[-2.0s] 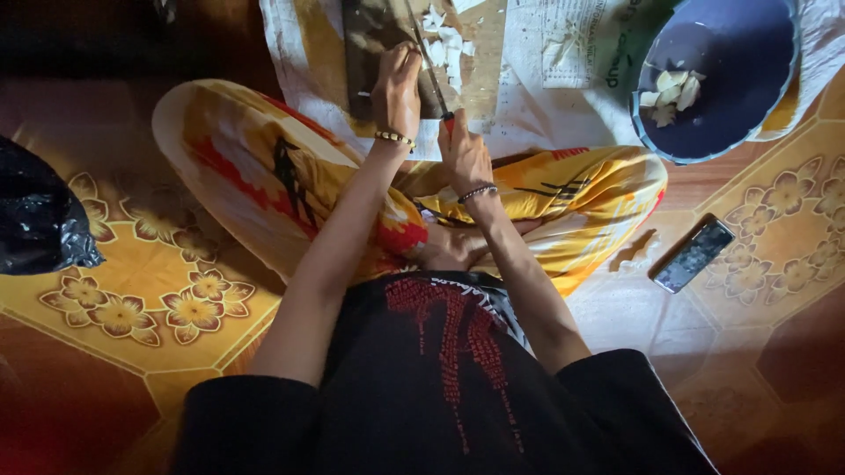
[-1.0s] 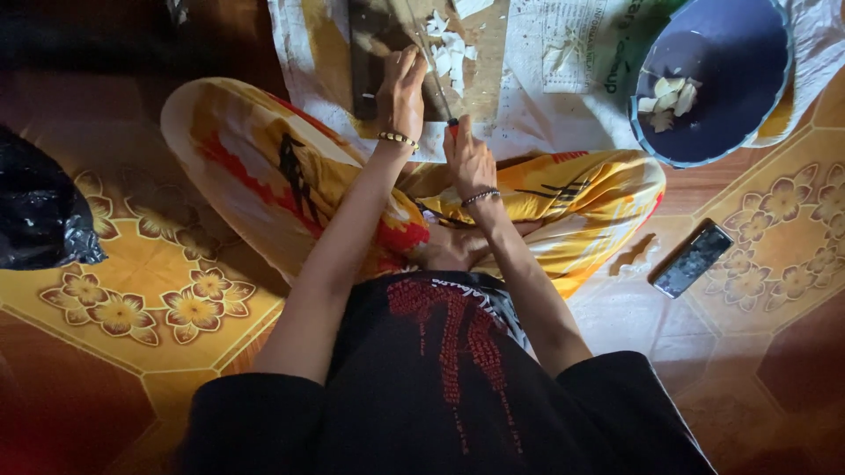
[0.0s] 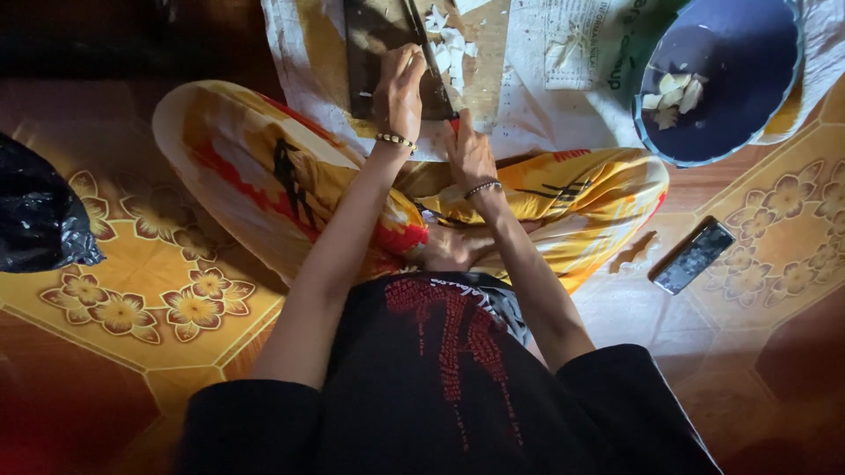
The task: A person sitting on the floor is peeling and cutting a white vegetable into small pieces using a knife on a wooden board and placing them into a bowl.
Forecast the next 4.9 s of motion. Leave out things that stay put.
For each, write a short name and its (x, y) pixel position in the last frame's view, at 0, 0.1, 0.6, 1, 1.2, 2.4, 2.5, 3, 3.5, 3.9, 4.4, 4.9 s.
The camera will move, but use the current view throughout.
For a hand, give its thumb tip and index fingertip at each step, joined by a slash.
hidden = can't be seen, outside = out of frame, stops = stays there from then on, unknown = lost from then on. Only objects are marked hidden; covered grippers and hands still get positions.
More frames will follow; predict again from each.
right hand: (446, 129)/(461, 114) (449, 131)/(464, 118) (443, 136)/(459, 119) (439, 118)/(458, 97) (446, 129)/(468, 106) (449, 136)/(466, 121) (448, 139)/(463, 124) (437, 131)/(454, 107) (450, 139)/(471, 117) (450, 149)/(469, 128) (439, 140)/(458, 119) (447, 147)/(465, 128)

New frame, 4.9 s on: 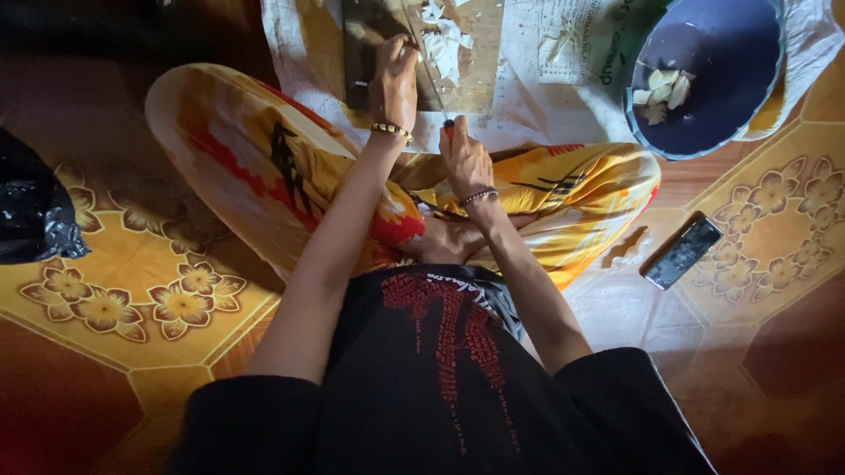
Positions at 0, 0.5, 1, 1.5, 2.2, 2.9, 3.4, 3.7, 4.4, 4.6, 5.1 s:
knife with red and black handle: (429, 75) (419, 63) (428, 71) (422, 63) (425, 66) (421, 57) (425, 70) (428, 73) (423, 67) (420, 64) (465, 63)
left hand: (412, 61)/(415, 55) (414, 57)/(416, 50) (412, 63)/(417, 55) (413, 61)/(415, 52) (415, 68)/(417, 59) (415, 62)/(417, 50) (410, 67)/(416, 54) (410, 67)/(417, 55) (409, 66)/(416, 54) (412, 63)/(416, 50) (416, 57)/(430, 15)
right hand: (443, 133)/(461, 114) (432, 113)/(448, 99) (441, 129)/(462, 107) (434, 119)/(451, 99) (443, 132)/(460, 117) (435, 113)/(454, 94) (441, 132)/(458, 117) (445, 133)/(460, 117) (429, 131)/(446, 122) (425, 124)/(445, 108) (477, 120)/(492, 116)

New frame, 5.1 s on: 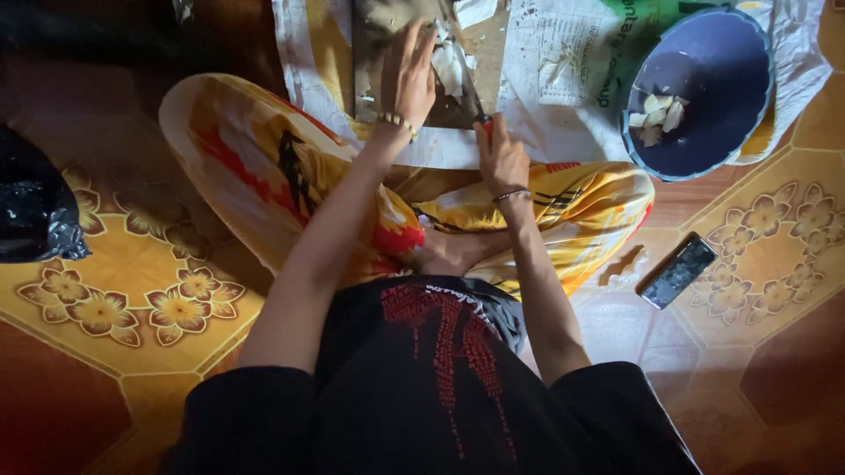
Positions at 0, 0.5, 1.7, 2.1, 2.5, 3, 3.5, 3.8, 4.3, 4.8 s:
knife with red and black handle: (466, 74) (482, 61) outside outside outside (680, 93) (658, 108) (540, 80) (488, 57) (471, 58)
bunch of white vegetable slices: (449, 61) (456, 64) outside outside outside hidden hidden hidden hidden hidden
large peeled white vegetable chunk: (477, 11) (477, 11) (477, 11) (476, 7) (475, 2) outside outside (487, 17) (463, 47) (450, 51)
left hand: (420, 68)/(434, 29) (437, 72)/(451, 24) unknown
right hand: (477, 127)/(491, 125) (504, 108)/(508, 116) outside/(653, 13) outside (687, 26)/(672, 40) (645, 149)/(620, 149) (624, 160)/(601, 157) (534, 136)/(563, 101) (500, 124)/(515, 91) (487, 127)/(497, 95)

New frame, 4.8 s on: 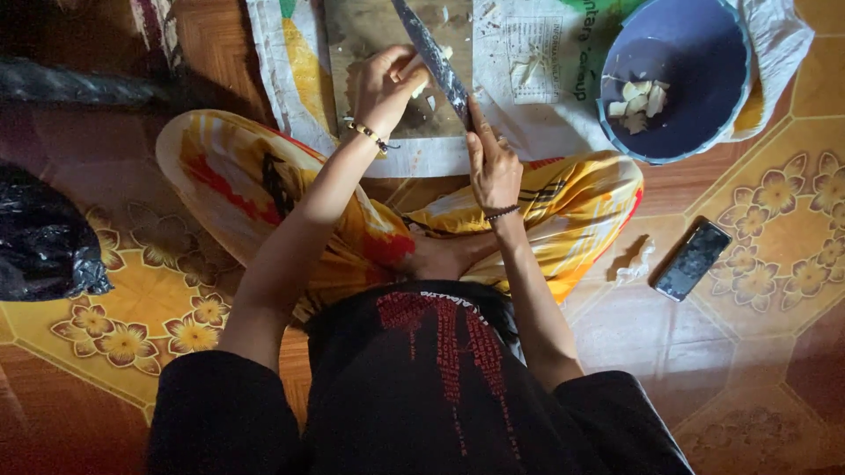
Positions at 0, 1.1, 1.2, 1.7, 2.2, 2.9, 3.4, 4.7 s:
knife with red and black handle: (444, 73) (444, 95) (422, 91) (436, 81) (420, 87) (416, 77) (417, 79) (415, 86)
large peeled white vegetable chunk: (422, 69) (351, 31) stops
short white vegetable piece: hidden (398, 95) (395, 94) (406, 77) stops
left hand: (429, 75)/(425, 58) (384, 94)/(396, 78) (383, 99)/(390, 75) (395, 82)/(400, 64) (398, 82)/(407, 69) stops
right hand: (468, 134)/(474, 103) (448, 147)/(453, 140) (431, 149)/(441, 141) (446, 130)/(459, 119) (437, 144)/(451, 128) (425, 128)/(438, 112) (433, 137)/(447, 125) (431, 146)/(446, 126)

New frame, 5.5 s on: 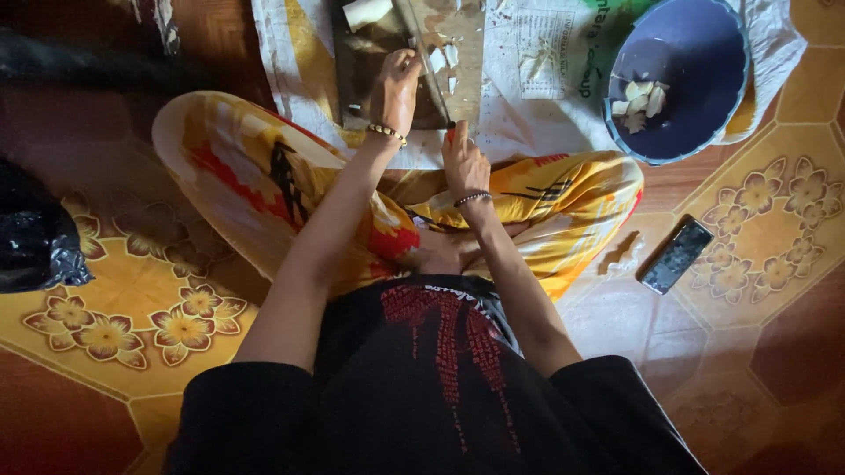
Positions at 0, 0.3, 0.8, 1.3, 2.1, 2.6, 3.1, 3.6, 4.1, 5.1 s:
right hand: (445, 140)/(462, 127) (444, 142)/(457, 129) (439, 123)/(451, 108) (445, 139)/(459, 122) (443, 130)/(455, 110) (453, 139)/(468, 123) (452, 151)/(466, 131) (448, 135)/(461, 119) (448, 150)/(462, 131) (441, 142)/(452, 121)

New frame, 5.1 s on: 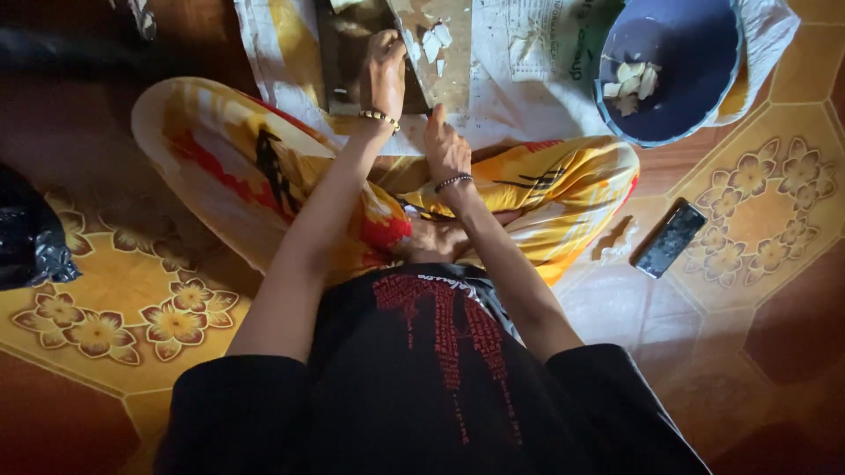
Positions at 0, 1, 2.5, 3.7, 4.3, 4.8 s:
right hand: (432, 127)/(443, 105) (441, 138)/(454, 117) (439, 129)/(451, 109) (438, 132)/(450, 114) (443, 134)/(457, 111) (442, 140)/(456, 118)

